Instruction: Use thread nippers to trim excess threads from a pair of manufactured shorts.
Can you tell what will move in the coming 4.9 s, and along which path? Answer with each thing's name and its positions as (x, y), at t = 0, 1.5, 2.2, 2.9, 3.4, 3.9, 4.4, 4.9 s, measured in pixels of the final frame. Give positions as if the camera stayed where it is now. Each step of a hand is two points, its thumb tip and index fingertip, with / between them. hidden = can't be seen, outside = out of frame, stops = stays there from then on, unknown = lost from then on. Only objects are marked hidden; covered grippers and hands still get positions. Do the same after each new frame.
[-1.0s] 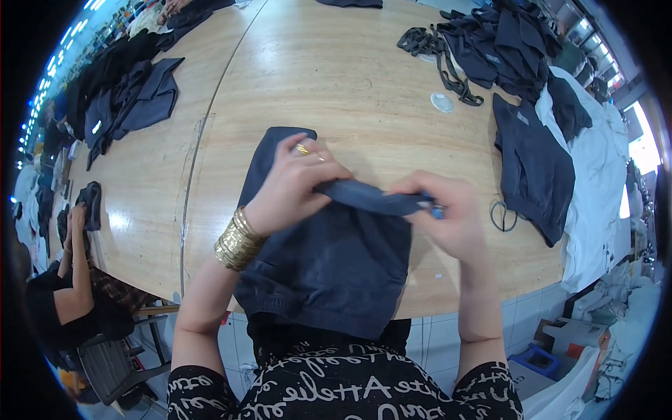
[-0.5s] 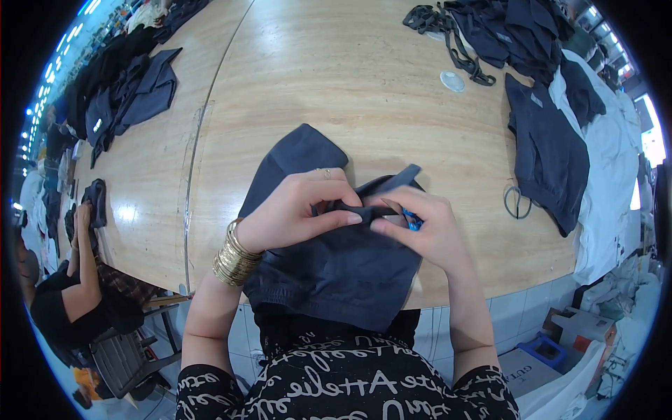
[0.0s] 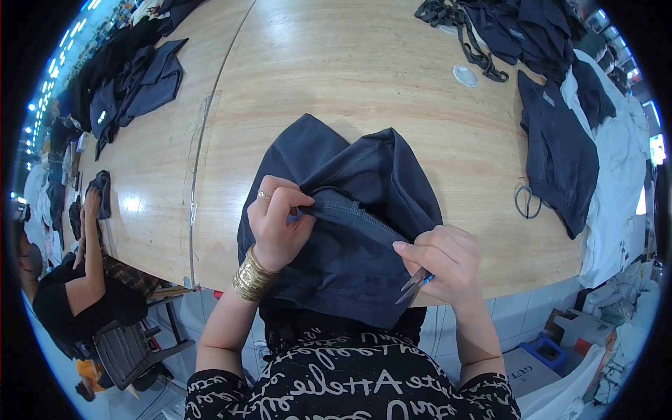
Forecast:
dark gray shorts: (336, 226) (339, 219) (345, 217) (331, 214) (338, 213) stops
blue-handled thread nippers: (417, 283) (415, 221) (442, 238) (413, 176) (423, 252) (416, 250) (414, 246) (442, 232)
left hand: (306, 202)/(306, 199) (370, 248)/(378, 248) (366, 237)/(377, 225) (363, 234)/(377, 230) (383, 240)/(391, 231) stops
right hand: (410, 258)/(404, 247) (388, 217)/(389, 203) (422, 231)/(418, 208) (384, 186)/(386, 170) (402, 258)/(419, 238) (402, 251)/(417, 238) (398, 248)/(415, 235) (418, 235)/(436, 215)

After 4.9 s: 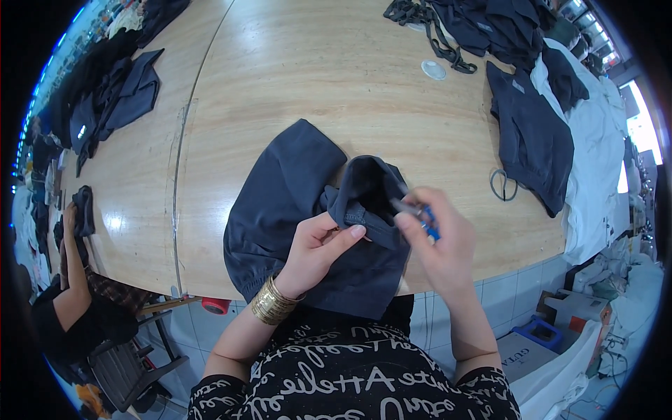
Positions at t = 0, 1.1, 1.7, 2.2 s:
dark gray shorts: (317, 207) (331, 224) (327, 235) (322, 247)
blue-handled thread nippers: (418, 215) (463, 202) (435, 203) (426, 205)
left hand: (360, 229)/(366, 224) (369, 186)/(371, 184) (367, 197)/(376, 204) (366, 222)/(360, 232)
right hand: (394, 221)/(410, 200) (436, 195)/(430, 193) (412, 199)/(425, 199) (394, 211)/(408, 200)

